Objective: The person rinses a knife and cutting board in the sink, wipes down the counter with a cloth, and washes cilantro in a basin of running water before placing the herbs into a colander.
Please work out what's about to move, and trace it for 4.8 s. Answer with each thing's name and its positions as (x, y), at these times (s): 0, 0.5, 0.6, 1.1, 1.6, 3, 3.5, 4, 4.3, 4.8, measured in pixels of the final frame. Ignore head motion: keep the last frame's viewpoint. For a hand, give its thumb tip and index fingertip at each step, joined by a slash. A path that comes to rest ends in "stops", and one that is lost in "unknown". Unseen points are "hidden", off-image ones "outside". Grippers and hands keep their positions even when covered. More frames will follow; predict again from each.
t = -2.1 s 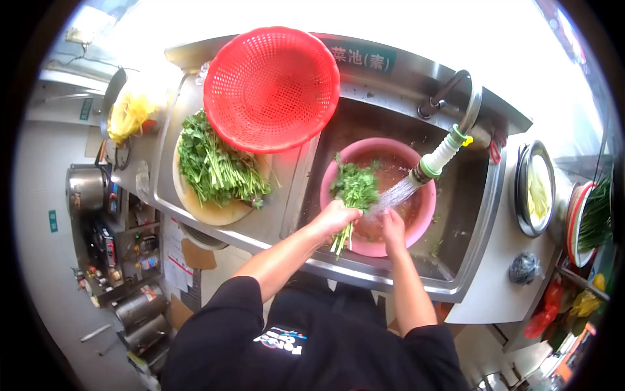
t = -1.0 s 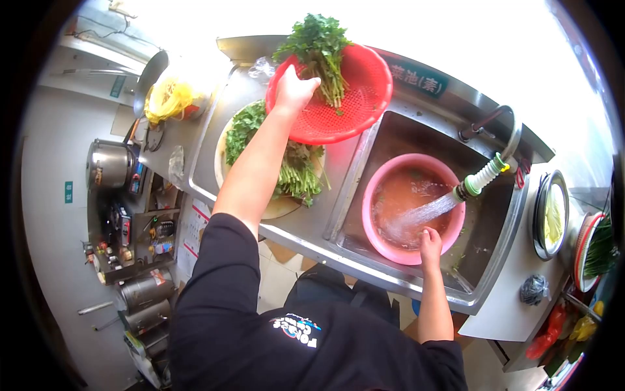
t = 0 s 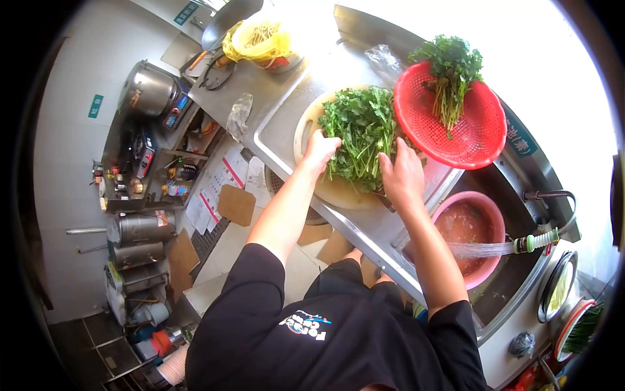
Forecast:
leafy cilantro bunch: (352, 135) (351, 122) (351, 123) (349, 122) (349, 125) (480, 227) (470, 246) (459, 241) (461, 235) (458, 236)
left hand: (340, 141)/(333, 132) (361, 130)/(359, 127) (359, 137)/(351, 130) (349, 131)/(351, 132) (349, 142)/(350, 134) (471, 267)/(475, 249) (454, 260)/(464, 244) (444, 237)/(440, 226) (458, 240)/(453, 236) (454, 241)/(449, 227)
right hand: (386, 154)/(401, 138) (345, 158)/(343, 145) (354, 161)/(354, 147) (350, 160)/(353, 128) (355, 153)/(355, 130) (480, 268)/(471, 259) (507, 248)/(511, 242) (541, 216)/(550, 205) (453, 242)/(472, 244) (459, 252)/(464, 248)

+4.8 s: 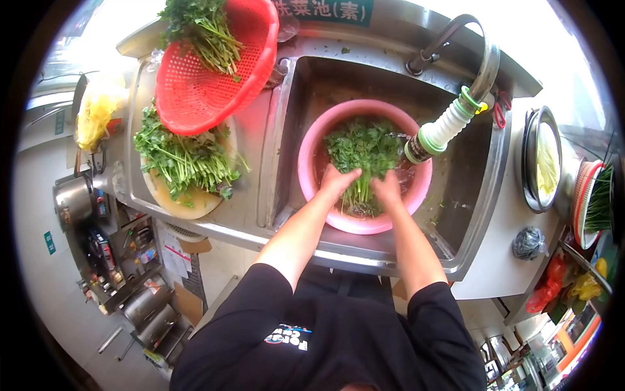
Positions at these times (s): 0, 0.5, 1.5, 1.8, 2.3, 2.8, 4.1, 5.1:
left hand: (356, 172)/(344, 159) (354, 173)/(343, 162) (345, 174)/(340, 164) (342, 168)/(334, 162) (346, 172)/(332, 157) (356, 172)/(353, 164) (357, 166)/(359, 169) (364, 180)/(372, 180)
right hand: (374, 179)/(381, 170) (369, 177)/(379, 167) (378, 173)/(391, 167) (379, 178)/(385, 169) (373, 181)/(395, 168) (362, 179)/(369, 168) (355, 179)/(368, 168) (372, 184)/(375, 180)

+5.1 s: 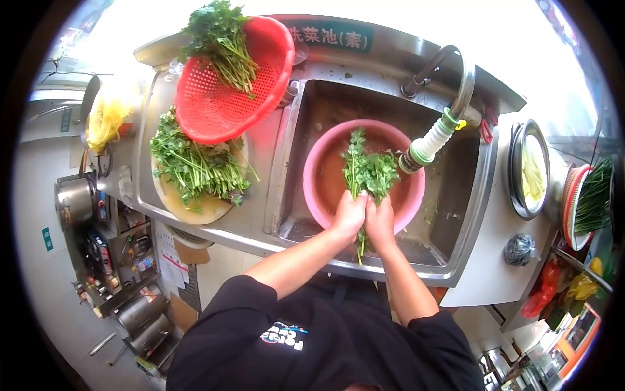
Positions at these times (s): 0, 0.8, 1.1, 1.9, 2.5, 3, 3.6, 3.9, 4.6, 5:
leafy cilantro bunch: (368, 184) (285, 81) (182, 12) (218, 56) stops
leafy cilantro bunch: (188, 163) (188, 163) (188, 163) (188, 163) (177, 148) (190, 147) (175, 159) (169, 160) (119, 171) (122, 182)
left hand: (363, 191)/(370, 191) (262, 123)/(266, 87) (165, 37)/(173, 22) (145, 165)/(146, 161) (159, 157)/(173, 156) (182, 161)/(176, 161) (181, 170)/(162, 169) (160, 173)/(155, 161) (117, 198)/(116, 183) (122, 239)/(118, 207)
right hand: (370, 194)/(373, 191) (292, 130)/(296, 103) (186, 23)/(196, 6) (182, 180)/(179, 166) (174, 181)/(171, 162) (196, 176)/(189, 164) (190, 181)/(185, 169) (193, 179)/(187, 168) (117, 195)/(132, 173) (139, 244)/(149, 214)

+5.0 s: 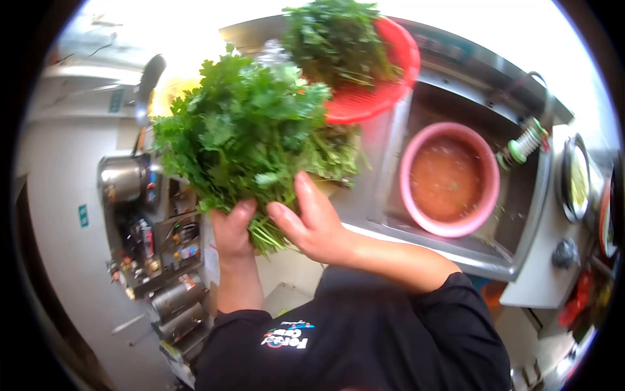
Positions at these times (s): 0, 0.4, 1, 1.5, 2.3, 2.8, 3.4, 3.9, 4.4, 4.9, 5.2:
leafy cilantro bunch: (242, 142) (457, 176) (442, 177) (438, 174) (443, 174) stops
left hand: (248, 203)/(238, 167) (446, 187)/(442, 180) (431, 181)/(425, 172) (425, 174)/(416, 164) (433, 177)/(425, 166) (426, 179)/(419, 172) (431, 185)/(428, 177) (434, 177)/(428, 178) (440, 176)/(427, 167) (430, 175)/(426, 170) (432, 175)/(425, 169)
right hand: (272, 210)/(283, 179) (465, 198)/(476, 184) (460, 186)/(463, 181) (457, 185)/(469, 183) (451, 184)/(469, 180) (459, 189)/(469, 187) (458, 189)/(461, 185) (450, 185)/(470, 179) (455, 190)/(466, 186) (463, 189)/(468, 185) (454, 183)/(458, 184)

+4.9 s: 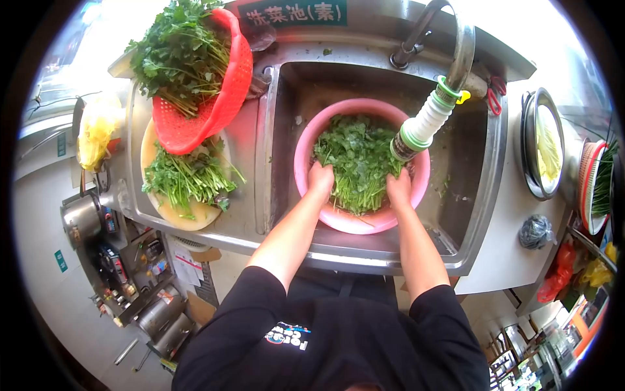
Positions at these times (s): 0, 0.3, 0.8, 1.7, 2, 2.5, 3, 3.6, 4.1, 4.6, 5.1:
red plastic colander: (202, 82) (202, 82) (202, 82) (202, 82) (202, 82) (202, 82) (202, 82) (202, 82) (189, 88) (198, 86) (198, 86)
leafy cilantro bunch: (358, 162) (357, 160) (358, 158) (359, 159) (358, 168) (363, 162) (349, 183) (145, 50) (177, 67) stops
loose cilantro bunch: (187, 178) (187, 178) (187, 178) (187, 178) (187, 178) (187, 178) (187, 178) (187, 178) (187, 178) (187, 178) (165, 164)
left hand: (337, 166)/(334, 159) (339, 165)/(334, 158) (360, 165)/(359, 166) (360, 165)/(362, 169) (358, 168)/(360, 172) (357, 188)/(362, 186) (348, 205)/(354, 201) (129, 97)/(131, 77) (131, 121)/(142, 115) (155, 188)/(151, 189) (164, 175)/(161, 174)
right hand: (385, 173)/(393, 166) (368, 171)/(377, 168) (360, 175)/(364, 173) (362, 170)/(363, 175) (361, 172)/(359, 179) (361, 189)/(362, 186) (351, 206)/(350, 199) (138, 75)/(146, 53) (171, 86)/(168, 69) (193, 181)/(203, 144) (180, 191)/(173, 164)

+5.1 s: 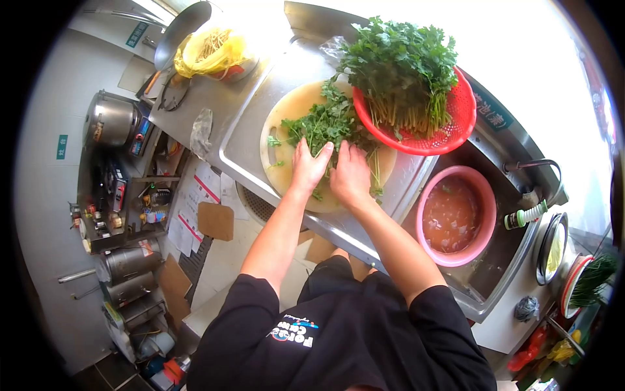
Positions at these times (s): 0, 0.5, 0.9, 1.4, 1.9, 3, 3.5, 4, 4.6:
loose cilantro bunch: (332, 135) (334, 136) (327, 136) (313, 143) (308, 148) (288, 134) (469, 207) (459, 214) (459, 214)
cleaver with dark red handle: hidden hidden hidden (343, 160) (343, 160) (343, 160) (343, 160) (343, 160) (329, 152)
left hand: (330, 144)/(302, 137) (357, 152)/(318, 114) (330, 149)/(312, 130) (318, 159)/(295, 152) (305, 159)/(294, 153) (293, 151)/(301, 147) (471, 237)/(470, 217) (349, 216)/(336, 194) (329, 157)/(323, 151)
right hand: (336, 169)/(348, 142) (370, 158)/(386, 143) (369, 166)/(386, 139) (352, 160)/(384, 138) (376, 171)/(389, 145) (311, 162)/(307, 138) (466, 247)/(472, 232) (436, 241)/(438, 232) (357, 194)/(360, 183)

